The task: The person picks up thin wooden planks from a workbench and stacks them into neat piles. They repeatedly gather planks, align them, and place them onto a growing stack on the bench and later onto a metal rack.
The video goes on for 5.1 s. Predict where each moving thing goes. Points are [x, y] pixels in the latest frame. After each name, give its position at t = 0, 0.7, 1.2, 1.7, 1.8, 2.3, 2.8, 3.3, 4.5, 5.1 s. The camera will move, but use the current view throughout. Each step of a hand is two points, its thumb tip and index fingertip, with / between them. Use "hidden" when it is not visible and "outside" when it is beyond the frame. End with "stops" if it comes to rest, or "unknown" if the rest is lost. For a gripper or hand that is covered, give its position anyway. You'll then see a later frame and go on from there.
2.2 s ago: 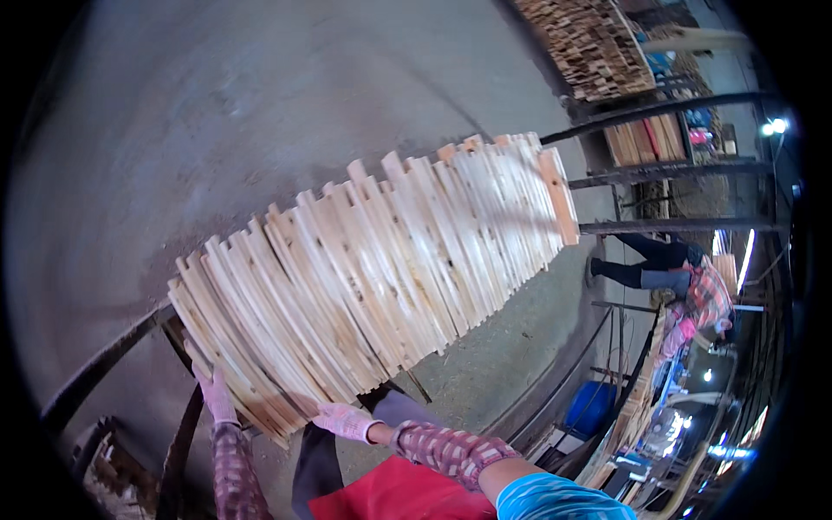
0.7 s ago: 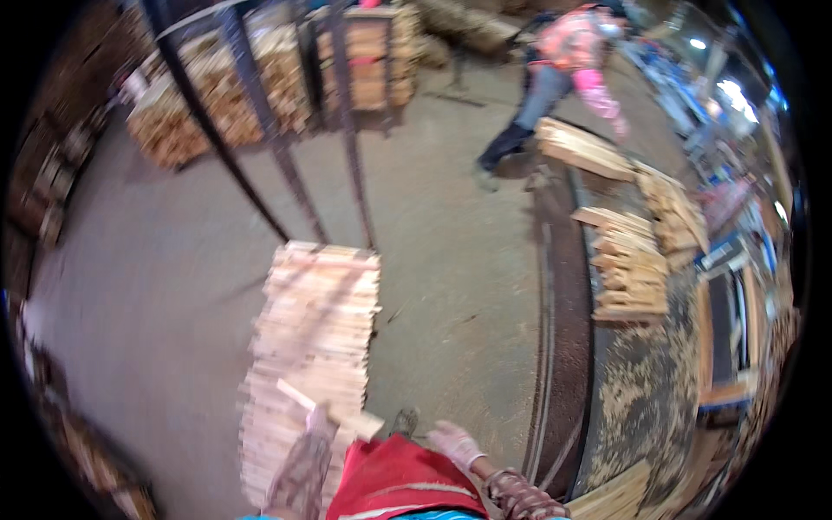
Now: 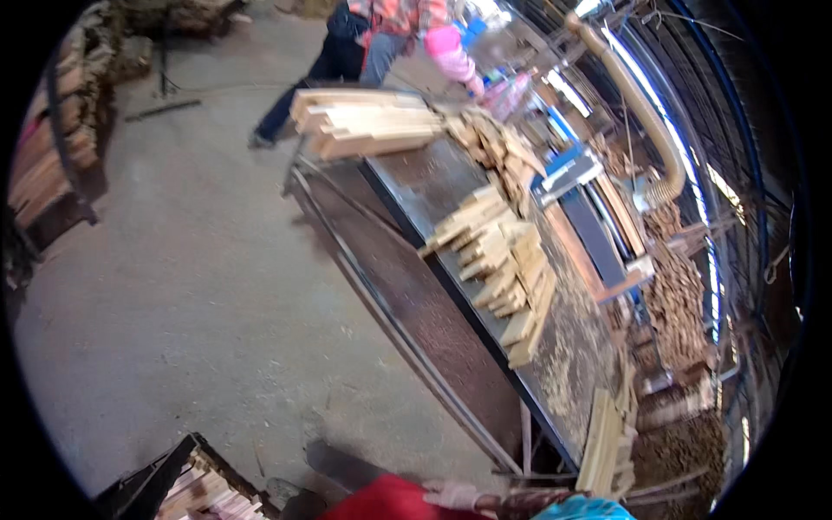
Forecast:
large batch of wooden planks: [501, 266] [501, 266] [501, 266] [501, 266] [501, 266] [493, 262] [533, 284] [544, 282] stops
bunch of short wooden planks: hidden hidden hidden [519, 261] [519, 261] [519, 261] [519, 261] [519, 261] [561, 281] [559, 277]
left hand: [203, 466]/[203, 468] [268, 403]/[284, 408] [786, 172]/[789, 191] [586, 79]/[586, 114] [494, 154]/[469, 155] [464, 209]/[453, 207] [502, 238]/[487, 233] [543, 281]/[545, 257] [539, 262]/[534, 263] [519, 296]/[509, 297]
right hand: [425, 497]/[424, 486] [422, 472]/[417, 473] [448, 388]/[435, 389] [464, 426]/[462, 424] [504, 383]/[499, 387] [521, 321]/[513, 335] [563, 323]/[565, 336] [556, 317]/[556, 328] [556, 290]/[570, 296] [544, 278]/[565, 290]

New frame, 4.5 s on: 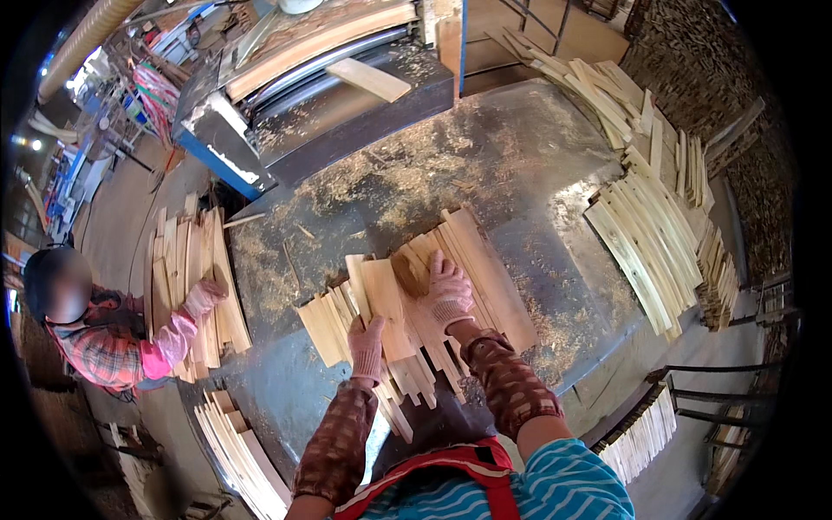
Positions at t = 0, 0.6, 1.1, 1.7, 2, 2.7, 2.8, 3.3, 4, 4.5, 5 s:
bunch of short wooden planks: [416, 276] [412, 319] [549, 300] [612, 267] [616, 272] stops
long plank with bark edge: [494, 279] [494, 279] [494, 279] [494, 279] [494, 279] [490, 275] [504, 287] [473, 334] [288, 413] [314, 398] [522, 349]
left hand: [379, 318]/[378, 314] [420, 362]/[415, 359] [339, 404]/[339, 396] [383, 433]/[383, 432] [382, 426]/[378, 426] [389, 413]/[382, 421] [395, 403]/[390, 412] [382, 425]/[377, 412] [287, 409]/[315, 404] [313, 403]/[330, 398] [346, 380]/[323, 372]
right hand: [427, 291]/[443, 251] [406, 345]/[434, 302] [542, 330]/[563, 299] [615, 285]/[631, 259] [610, 275]/[626, 247] [498, 313]/[511, 277] [512, 305]/[524, 277] [494, 343]/[492, 344] [377, 410]/[372, 382] [311, 415]/[322, 382] [509, 348]/[521, 320]

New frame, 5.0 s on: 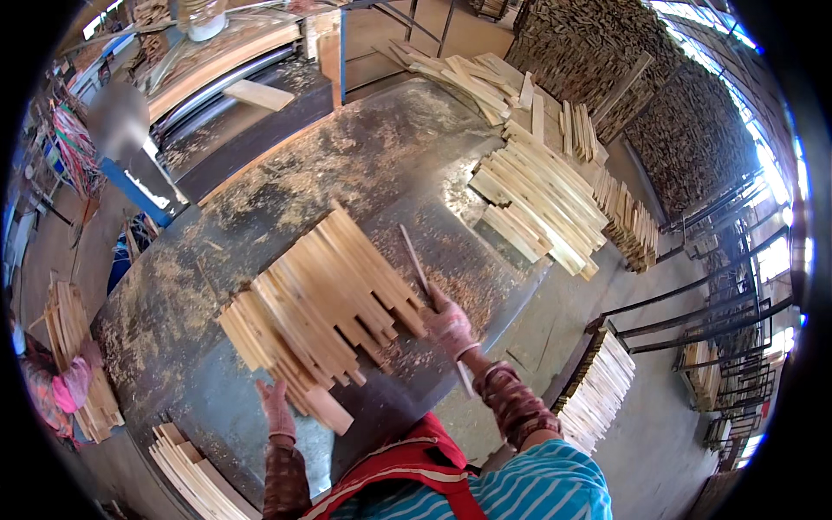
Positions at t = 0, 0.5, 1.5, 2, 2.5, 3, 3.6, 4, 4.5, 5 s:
long plank with bark edge: [433, 305] [494, 224] hidden hidden hidden hidden hidden hidden hidden hidden
long wide plank with dark streak: [299, 377] [301, 364] [279, 363] [249, 424] [235, 412] [217, 397] [236, 389] [234, 383] [211, 414] [201, 412]
medium yellowish wooden plank: hidden hidden hidden hidden [266, 401] [248, 399] [225, 432] [134, 348] [127, 315] [127, 315]
wooden plank with dark knot: hidden hidden hidden hidden [225, 421] [219, 407] [208, 403] stops
short wooden board: [246, 336] [246, 336] [246, 336] [246, 336] [246, 336] [246, 336] [246, 336] [246, 336] [242, 336] [273, 373]
left hand: [280, 381]/[259, 380] [275, 381]/[274, 383] [281, 376]/[285, 380] [278, 419]/[274, 412] [275, 431]/[274, 418] [250, 431]/[253, 416] [226, 444]/[234, 430] [123, 356]/[129, 340] [254, 417]/[259, 410] [234, 409]/[248, 404]
right hand: [422, 311]/[428, 284] [511, 246]/[512, 243] [453, 249]/[450, 237] [299, 419]/[301, 393] [299, 418]/[289, 398] [277, 414]/[278, 404] [296, 403]/[294, 395] [296, 402]/[295, 394] [258, 386]/[252, 352] [303, 393]/[299, 363]

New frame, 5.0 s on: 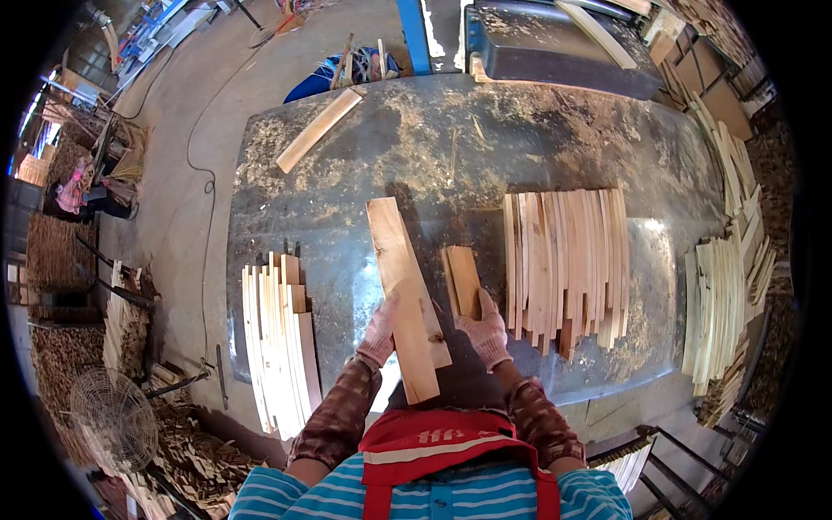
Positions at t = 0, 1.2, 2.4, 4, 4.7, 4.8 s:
short wooden board: [462, 283] [390, 313] [309, 348] [317, 360] stops
medium tan wooden plank: hidden hidden [509, 244] [421, 263] [411, 286] [409, 285]
left hand: [395, 294]/[408, 295] [394, 317]/[396, 310] [311, 363]/[288, 338] [418, 311]/[420, 295] [421, 337]/[393, 321] [426, 334]/[391, 315]
right hand: [468, 317]/[485, 288] [444, 304]/[453, 289] [497, 291]/[511, 276] [429, 338]/[429, 316] [478, 308]/[490, 281] [480, 306]/[494, 278]

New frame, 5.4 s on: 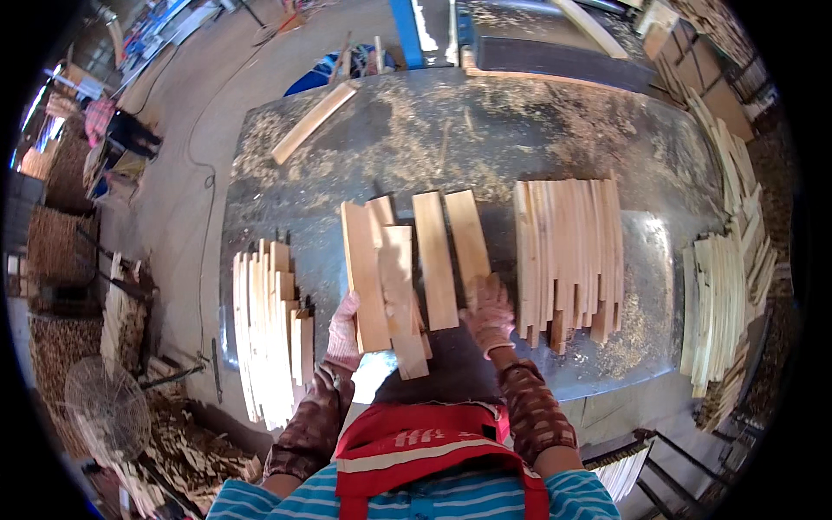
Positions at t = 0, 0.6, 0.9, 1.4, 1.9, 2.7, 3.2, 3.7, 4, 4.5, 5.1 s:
medium tan wooden plank: [365, 277] [395, 260] [354, 295] [345, 311] [375, 284] [303, 318] [315, 321] [315, 321] hidden hidden hidden
medium tan wooden plank: [469, 250] [433, 252] [430, 251] [429, 252] [395, 280] [417, 275] [381, 270] [338, 335] [318, 329] [312, 333] hidden
light brown wooden plank: hidden hidden hidden hidden hidden hidden hidden [503, 259] [500, 254] [418, 257] [308, 324]
left hand: [358, 297]/[372, 283] [413, 296]/[409, 280] [366, 326]/[358, 302] [361, 339]/[348, 313] [393, 335]/[376, 304] [334, 332]/[304, 304] [387, 299]/[393, 292] [344, 331]/[331, 317] [323, 350]/[302, 323] [378, 315]/[360, 287] [310, 364]/[295, 338]
right hand: [464, 309]/[478, 274] [425, 328]/[431, 304] [430, 310]/[448, 277] [433, 309]/[459, 277] [401, 301]/[399, 286] [437, 287]/[422, 271] [416, 314]/[420, 288] [459, 321]/[473, 288] [484, 317]/[520, 288] [423, 344]/[450, 308] [515, 299]/[523, 283]

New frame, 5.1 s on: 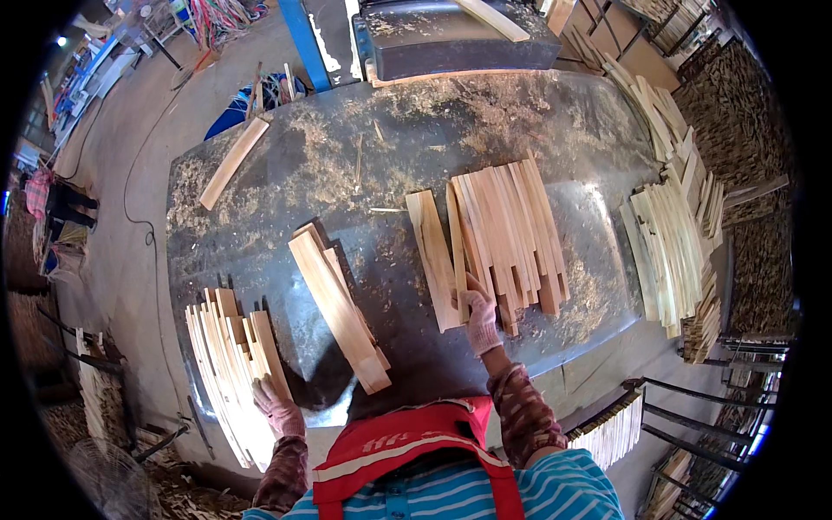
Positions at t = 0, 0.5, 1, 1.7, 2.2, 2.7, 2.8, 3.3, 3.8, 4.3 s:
light brown wooden plank: [433, 260] [436, 251] [352, 279] [268, 326] [269, 351] stops
yellowish plank with small knot: hidden hidden hidden hidden [473, 227] [429, 242] [430, 240] [446, 223] [455, 238] [399, 247]
greyish wooden plank: hidden hidden hidden hidden [443, 238] [398, 258] [399, 259] [396, 251] [392, 262] [372, 264]
left hand: [281, 396]/[261, 373] [311, 358]/[278, 335] [314, 323]/[313, 313] [293, 366]/[271, 343] [293, 369]/[261, 348] [408, 304]/[380, 277] [412, 303]/[382, 276] [422, 293]/[390, 269] [396, 292]/[395, 275] [374, 301]/[374, 280]
right hand: [462, 294]/[468, 276] [428, 314]/[459, 277] [369, 328]/[379, 307] [468, 283]/[499, 259] [452, 289]/[481, 263] [423, 303]/[444, 271] [432, 294]/[452, 267] [437, 265]/[465, 243] [461, 261]/[458, 254] [406, 306]/[403, 291]

